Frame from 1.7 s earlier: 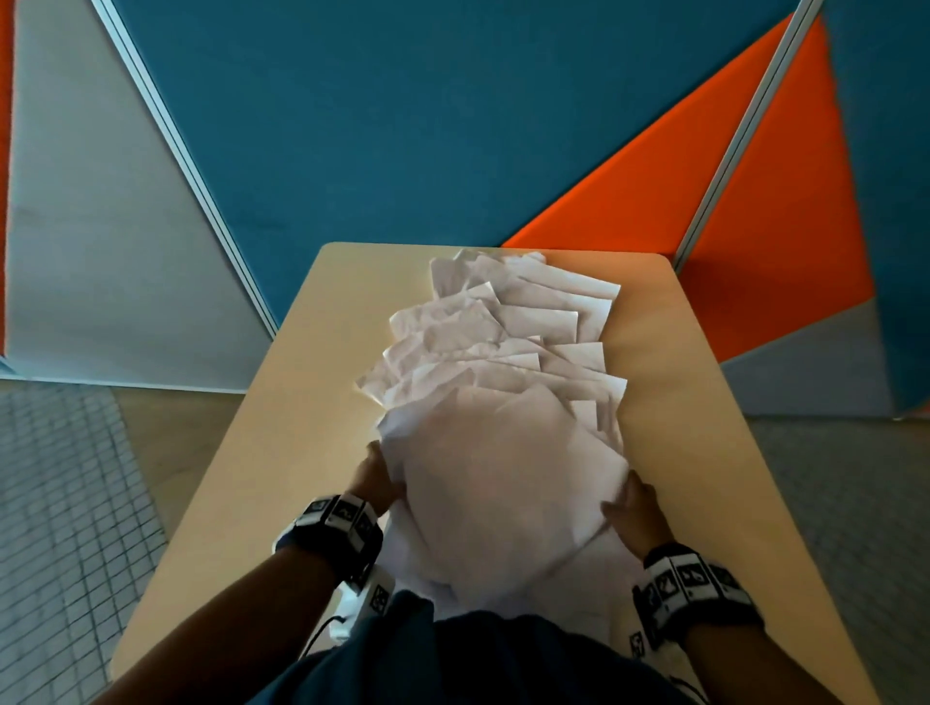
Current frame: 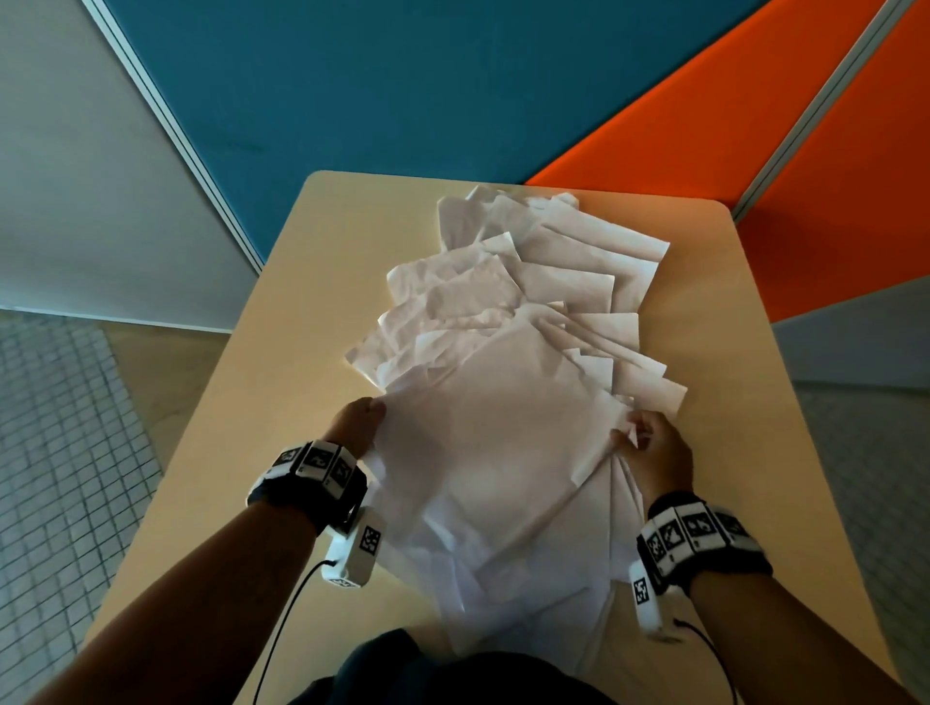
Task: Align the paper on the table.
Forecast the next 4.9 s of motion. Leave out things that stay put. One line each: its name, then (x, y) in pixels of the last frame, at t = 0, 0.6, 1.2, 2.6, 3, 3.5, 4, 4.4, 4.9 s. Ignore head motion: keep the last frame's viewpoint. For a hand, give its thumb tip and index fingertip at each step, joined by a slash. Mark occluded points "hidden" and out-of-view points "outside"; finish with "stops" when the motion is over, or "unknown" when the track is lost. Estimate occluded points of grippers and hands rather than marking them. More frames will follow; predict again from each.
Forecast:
left hand: (379, 406)/(379, 417) (374, 467)/(362, 482) (386, 522)/(379, 544) (407, 481)/(397, 468) (426, 479)/(403, 505) (411, 509)/(391, 471) (397, 449)/(373, 440) (386, 424)/(374, 426) (377, 468)/(374, 475)
right hand: (614, 432)/(626, 419) (630, 533)/(656, 517) (619, 557)/(638, 530) (638, 547)/(642, 539) (620, 532)/(623, 512) (638, 530)/(648, 503) (631, 545)/(630, 523) (633, 541)/(632, 526) (641, 541)/(644, 547)

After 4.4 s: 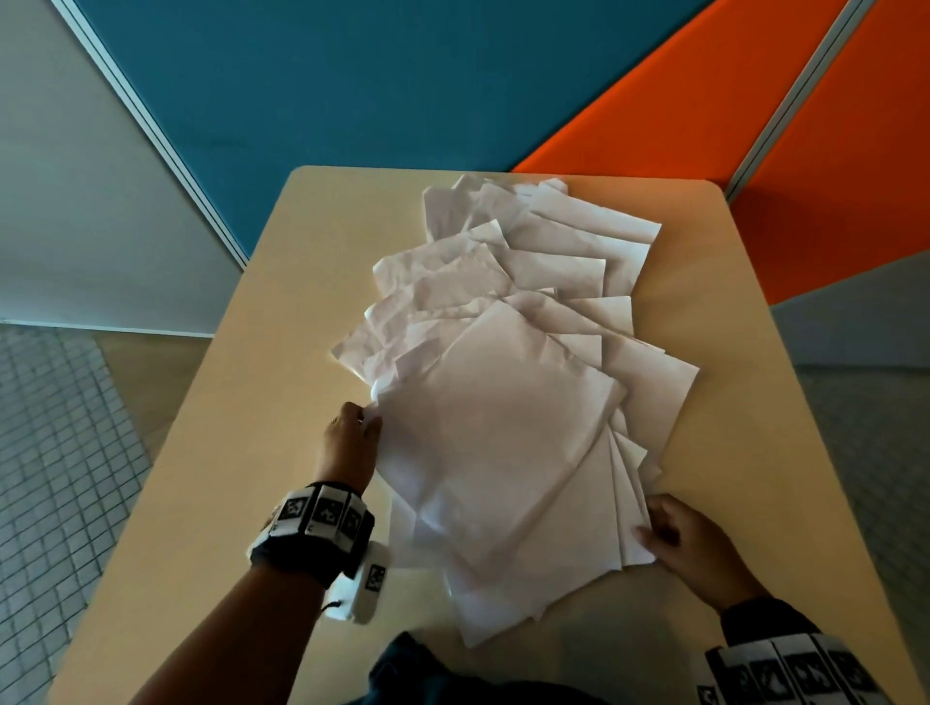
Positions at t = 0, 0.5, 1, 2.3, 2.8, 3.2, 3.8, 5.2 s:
pile of white paper sheets: (509, 407) (509, 406) (512, 408) (514, 407) (513, 417) (506, 428) (499, 414) (499, 406)
left hand: (374, 418)/(362, 421) (365, 464)/(361, 471) (412, 422)/(400, 400) (468, 476)/(451, 438) (452, 482)/(407, 450) (428, 443)/(386, 437) (429, 424)/(377, 426) (411, 423)/(394, 411)
right hand: (632, 529)/(631, 514) (641, 528)/(643, 534) (579, 492)/(597, 478) (575, 460)/(613, 435) (592, 413)/(600, 401) (564, 439)/(578, 415) (553, 415)/(584, 391) (593, 397)/(604, 396)

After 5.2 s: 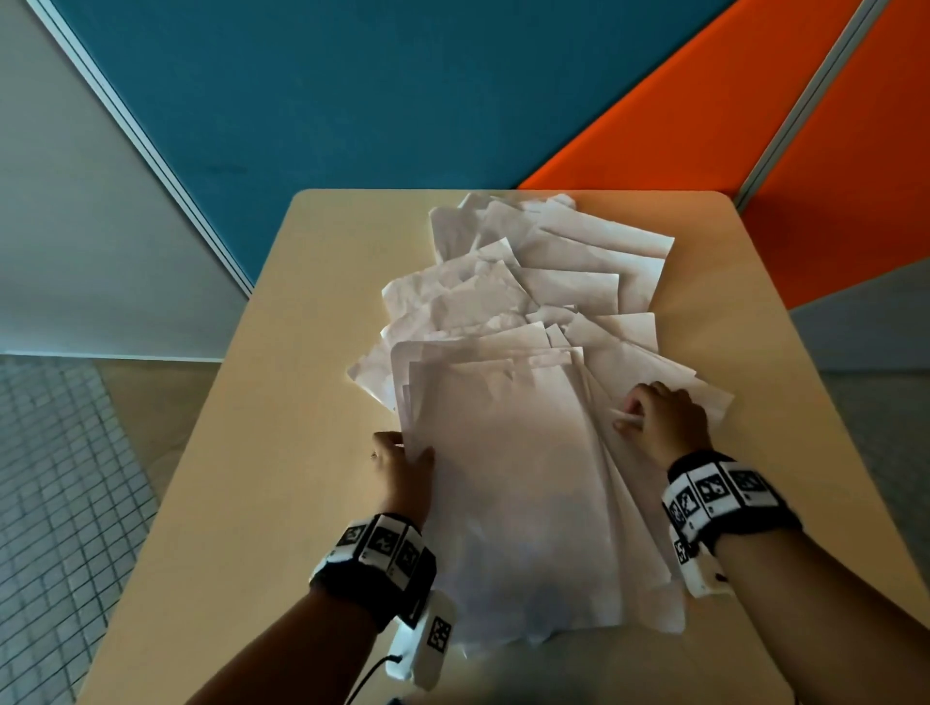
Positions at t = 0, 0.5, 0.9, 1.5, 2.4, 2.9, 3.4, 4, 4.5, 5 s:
pile of white paper sheets: (520, 433) (511, 431) (520, 431) (518, 426) (513, 402) (515, 399) (517, 401) (522, 416) (525, 424) (522, 410)
left hand: (429, 454)/(410, 442) (404, 451)/(393, 457) (429, 450)/(414, 453) (441, 401)/(415, 419) (393, 344)/(395, 347) (398, 359)/(411, 380) (454, 358)/(428, 342) (455, 444)/(422, 427) (430, 463)/(413, 443) (424, 400)/(418, 417)
right hand: (617, 420)/(629, 418) (678, 401)/(681, 404) (617, 448)/(628, 442) (661, 414)/(733, 405) (656, 357)/(658, 356) (630, 387)/(647, 386) (587, 376)/(585, 347) (591, 459)/(605, 453) (597, 494)/(625, 509) (600, 459)/(612, 473)

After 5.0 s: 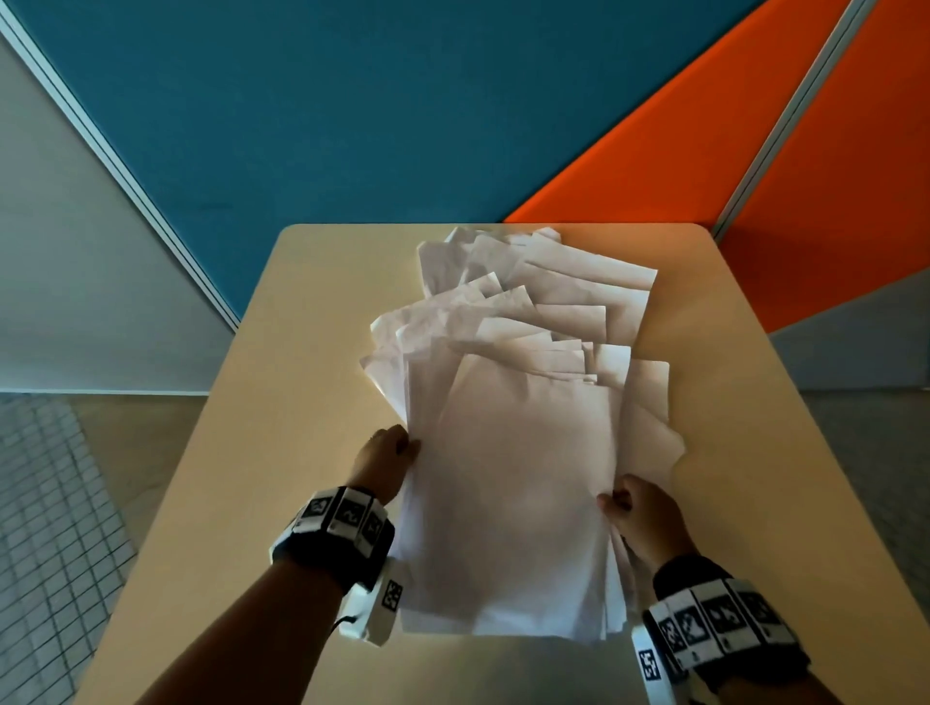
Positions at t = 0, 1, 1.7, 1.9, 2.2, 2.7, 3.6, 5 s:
pile of white paper sheets: (516, 448) (516, 443) (521, 434) (513, 431) (517, 432) (518, 434) (522, 429) (525, 415)
left hand: (416, 439)/(410, 458) (431, 413)/(414, 423) (454, 437)/(417, 418) (436, 427)/(411, 423) (441, 425)/(415, 419) (442, 425)/(418, 400) (444, 424)/(426, 408) (444, 407)/(435, 404)
right hand: (596, 496)/(609, 511) (583, 430)/(610, 426) (648, 429)/(662, 424) (668, 430)/(676, 432) (639, 442)/(649, 442) (647, 413)/(650, 414) (620, 445)/(623, 448) (619, 444)/(640, 441)

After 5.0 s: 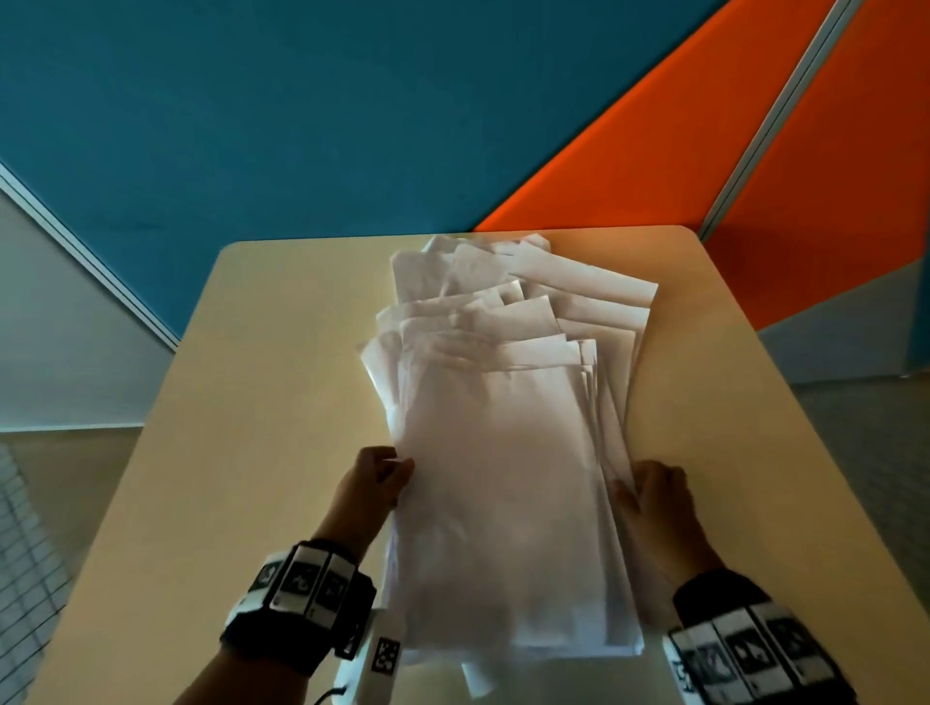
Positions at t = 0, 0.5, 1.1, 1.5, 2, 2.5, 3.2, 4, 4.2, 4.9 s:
pile of white paper sheets: (506, 462) (511, 479) (518, 460) (510, 445) (519, 510) (514, 526) (507, 500) (505, 513) (509, 525) (508, 533)
left hand: (411, 461)/(402, 456) (432, 513)/(389, 491) (445, 416)/(390, 419) (438, 407)/(404, 389) (453, 515)/(406, 473) (390, 493)/(386, 506) (388, 425)/(379, 421) (399, 533)/(397, 525) (418, 530)/(400, 501) (426, 510)/(377, 502)
right hand: (613, 490)/(637, 484) (612, 553)/(646, 543) (585, 415)/(634, 418) (569, 396)/(597, 390) (567, 489)/(606, 456) (607, 475)/(627, 468) (596, 436)/(602, 423) (600, 537)/(623, 528) (588, 544)/(613, 500) (585, 524)/(623, 496)

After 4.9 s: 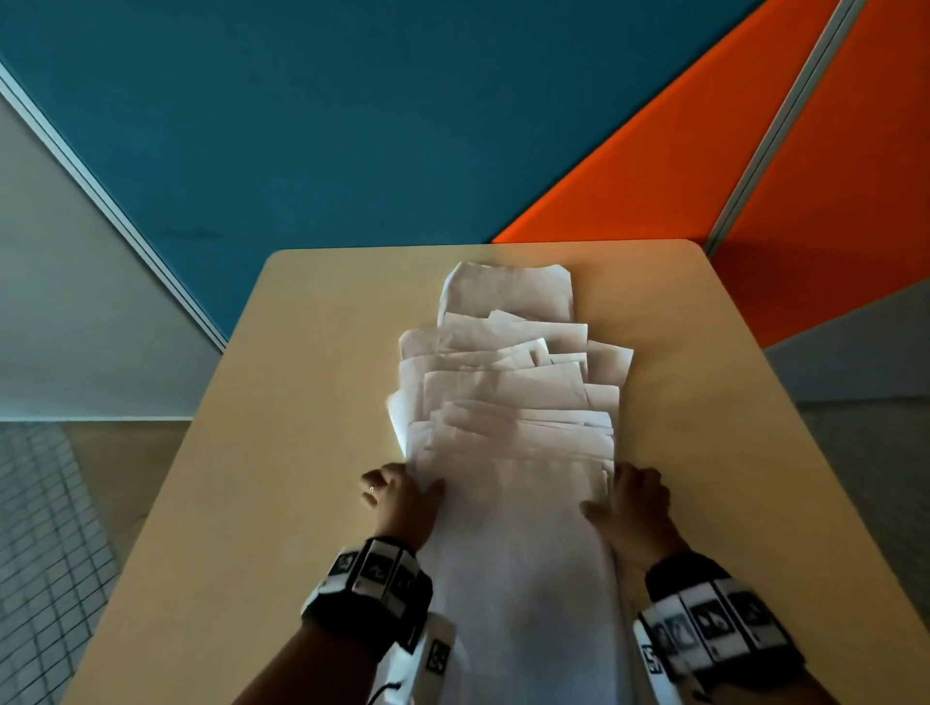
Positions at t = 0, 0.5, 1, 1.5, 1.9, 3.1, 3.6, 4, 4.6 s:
pile of white paper sheets: (513, 506) (515, 469) (520, 449) (513, 446) (513, 471) (508, 498) (508, 471) (506, 454) (515, 431)
left hand: (440, 481)/(397, 474) (442, 412)/(406, 411) (454, 369)/(410, 369) (453, 364)/(410, 356) (436, 431)/(429, 431) outside/(459, 575) (455, 687)/(471, 536) (457, 638)/(464, 509) (432, 406)/(401, 405)
right hand: (584, 500)/(620, 478) (585, 409)/(629, 398) (582, 377)/(615, 361) (589, 389)/(607, 370) (575, 450)/(596, 422) outside/(573, 585) outside/(551, 597) (603, 652)/(564, 544) (568, 419)/(608, 398)

